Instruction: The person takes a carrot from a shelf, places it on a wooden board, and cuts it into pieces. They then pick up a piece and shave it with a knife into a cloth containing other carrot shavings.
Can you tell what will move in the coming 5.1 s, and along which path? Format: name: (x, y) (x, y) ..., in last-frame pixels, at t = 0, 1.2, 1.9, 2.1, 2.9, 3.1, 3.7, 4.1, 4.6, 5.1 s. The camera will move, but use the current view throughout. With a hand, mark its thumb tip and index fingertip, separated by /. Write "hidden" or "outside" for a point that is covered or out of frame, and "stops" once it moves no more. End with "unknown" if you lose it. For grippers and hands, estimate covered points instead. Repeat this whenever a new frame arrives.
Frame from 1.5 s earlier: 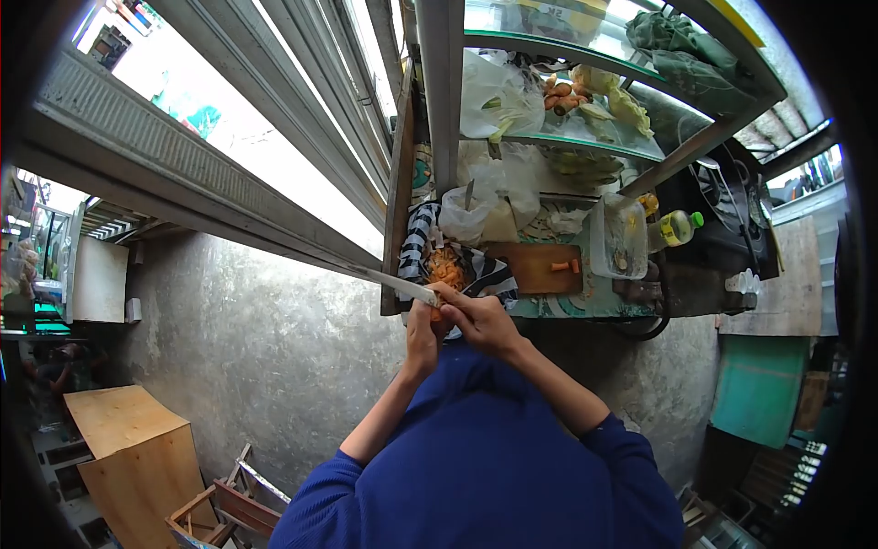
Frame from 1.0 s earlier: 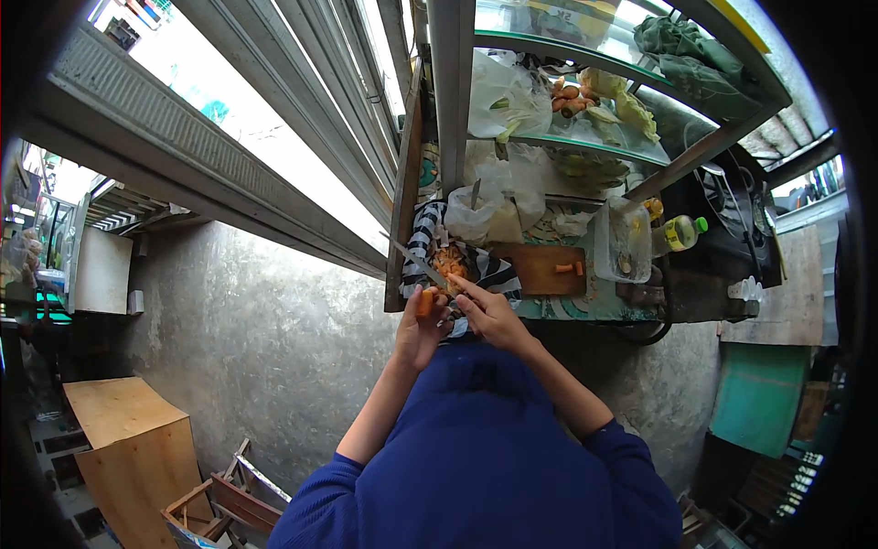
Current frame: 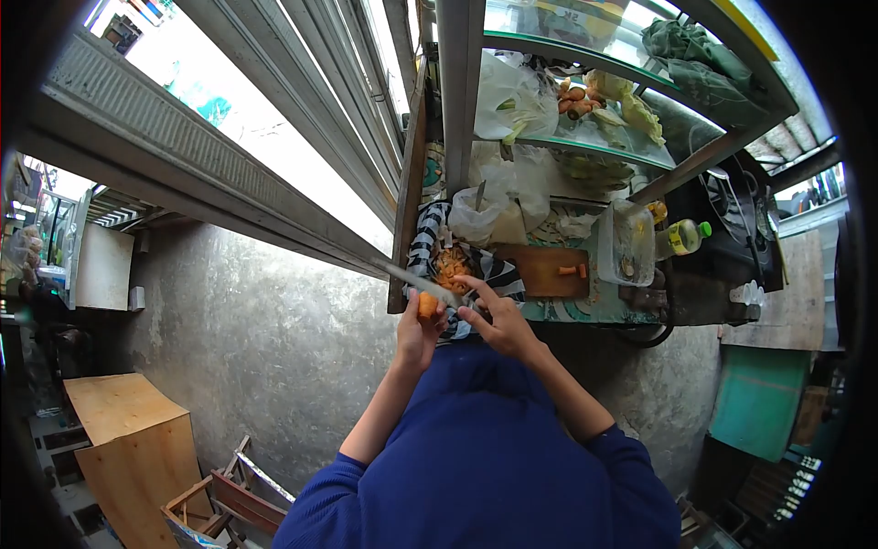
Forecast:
kitchen knife: (431, 288) (430, 323) (424, 310) (422, 312) (423, 288) (442, 291) (424, 310) (425, 297) (419, 322) (423, 321)
carrot piece: (427, 305) (446, 304) (436, 296) (433, 298) (425, 304) (433, 300) (421, 300) (429, 313) (436, 303) (441, 302)
left hand: (410, 288)/(439, 289) (427, 296)/(454, 299) (416, 298)/(444, 287) (418, 303)/(444, 290) (420, 310)/(431, 288) (415, 304)/(438, 283) (405, 297)/(424, 294) (415, 294)/(437, 295) (422, 289)/(443, 296) (427, 287)/(448, 293)
right hand: (465, 311)/(465, 272) (454, 336)/(454, 281) (452, 330)/(449, 283) (452, 332)/(445, 286) (449, 323)/(444, 288) (465, 314)/(451, 288) (453, 324)/(447, 289) (455, 321)/(458, 292) (446, 335)/(449, 282) (449, 334)/(453, 278)

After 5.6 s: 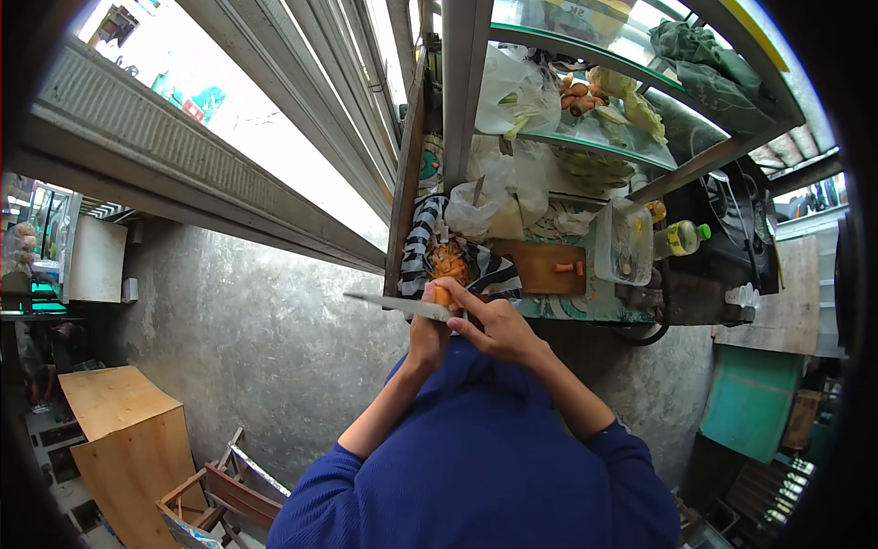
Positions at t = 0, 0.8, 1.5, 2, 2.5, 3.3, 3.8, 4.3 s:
kitchen knife: (417, 307) (417, 305) (454, 286) (415, 299) (435, 274) (418, 316) (419, 318) (415, 312)
left hand: (424, 287)/(451, 288) (425, 289)/(449, 287) (418, 288)/(443, 292) (416, 291)/(440, 294) (407, 281)/(438, 283) (419, 280)/(440, 289) (420, 288)/(447, 288) (419, 288)/(447, 289)
right hand: (451, 327)/(450, 275) (452, 324)/(442, 282) (467, 291)/(447, 276) (449, 316)/(438, 280) (465, 298)/(455, 270) (444, 327)/(445, 276) stops

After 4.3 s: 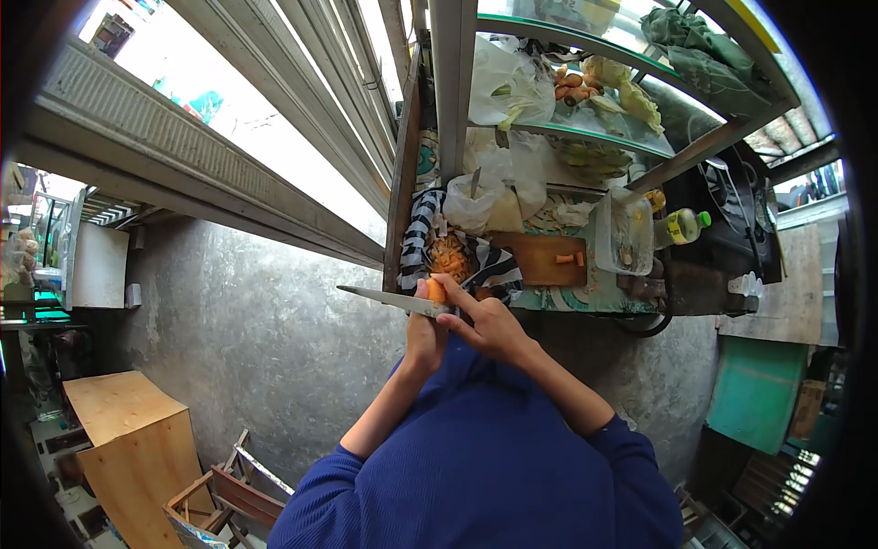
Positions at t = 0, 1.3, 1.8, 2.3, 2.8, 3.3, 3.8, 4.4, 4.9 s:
kitchen knife: (413, 303) (409, 289) (438, 276) (421, 280) (419, 291) (415, 305) (412, 305) (407, 298) (413, 280)
left hand: (417, 280)/(445, 280) (417, 295)/(440, 290) (403, 285)/(431, 282) (417, 285)/(439, 281) (417, 284)/(440, 282) (409, 281)/(437, 275) (405, 285)/(430, 275) (413, 283)/(436, 271) (406, 287)/(428, 272)
right hand: (441, 320)/(442, 271) (442, 312)/(433, 282) (456, 283)/(440, 265) (460, 287)/(447, 266) (448, 300)/(443, 260) (443, 317)/(439, 271) (442, 317)/(435, 272) (445, 317)/(438, 274) (444, 305)/(432, 268)

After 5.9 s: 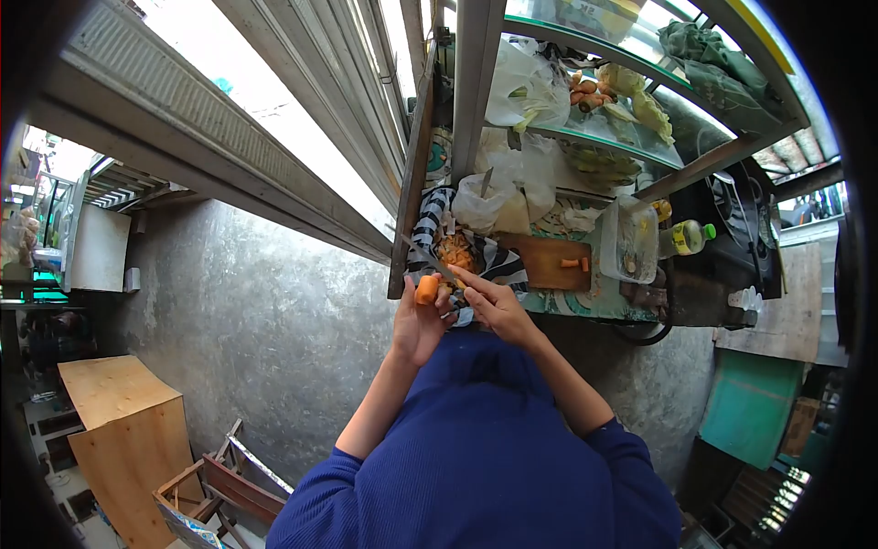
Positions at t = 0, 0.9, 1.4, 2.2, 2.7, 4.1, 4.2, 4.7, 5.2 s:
kitchen knife: (444, 272) (432, 286) (428, 294) (511, 257) (466, 278) (461, 312) (452, 304) (431, 282) (437, 284)
carrot piece: (427, 290) (432, 300) (423, 301) (431, 299) (440, 303) (470, 302) (461, 295) (440, 276) (443, 275)
left hand: (411, 277)/(437, 280) (423, 288)/(442, 283) (415, 291)/(430, 284) (423, 288)/(437, 286) (432, 292)/(446, 291) (468, 311)/(467, 287) (461, 306)/(459, 277) (439, 289)/(445, 267) (437, 281)/(448, 266)
right hand: (466, 292)/(454, 269) (465, 293)/(466, 310) (459, 308)/(462, 311) (509, 285)/(530, 256) (480, 305)/(482, 284) (497, 332)/(495, 291) (486, 324)/(484, 283) (456, 306)/(454, 269) (464, 310)/(460, 273)

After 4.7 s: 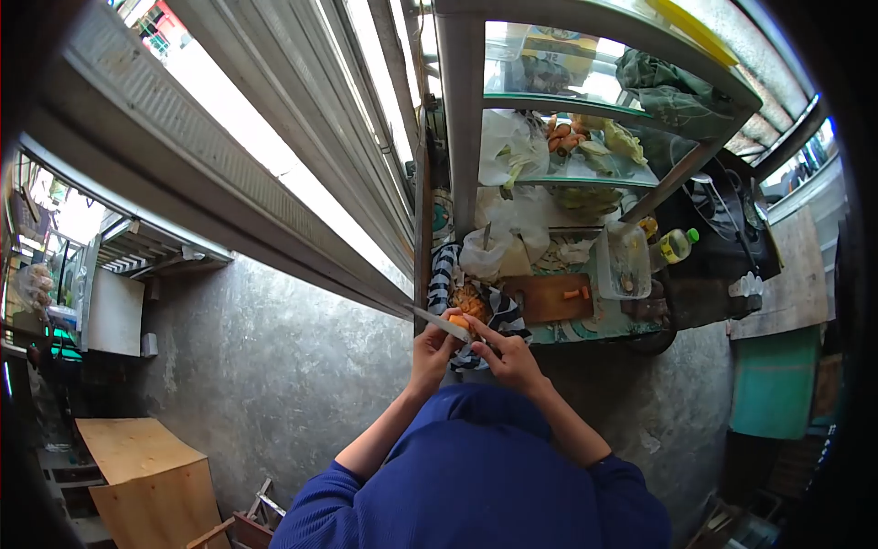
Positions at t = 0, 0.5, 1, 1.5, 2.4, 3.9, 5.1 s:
left hand: (459, 333)/(461, 314) (456, 327)/(464, 313) (454, 316)/(475, 321) (453, 308)/(472, 307) (457, 307)/(478, 320) (453, 314)/(471, 326) (454, 305)/(477, 315)

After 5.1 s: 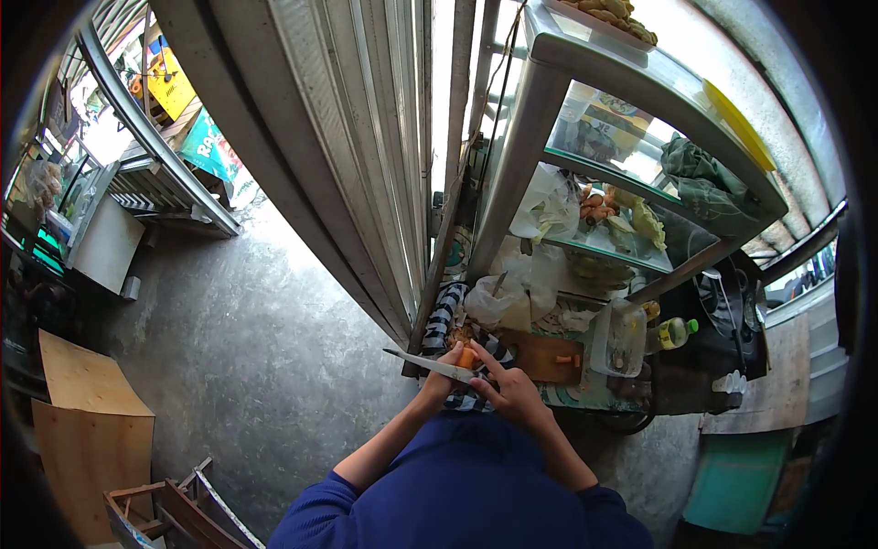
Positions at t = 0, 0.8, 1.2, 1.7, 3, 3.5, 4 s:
kitchen knife: (442, 368) (450, 366) (452, 364) (441, 371) (460, 349) (448, 364) (447, 361)

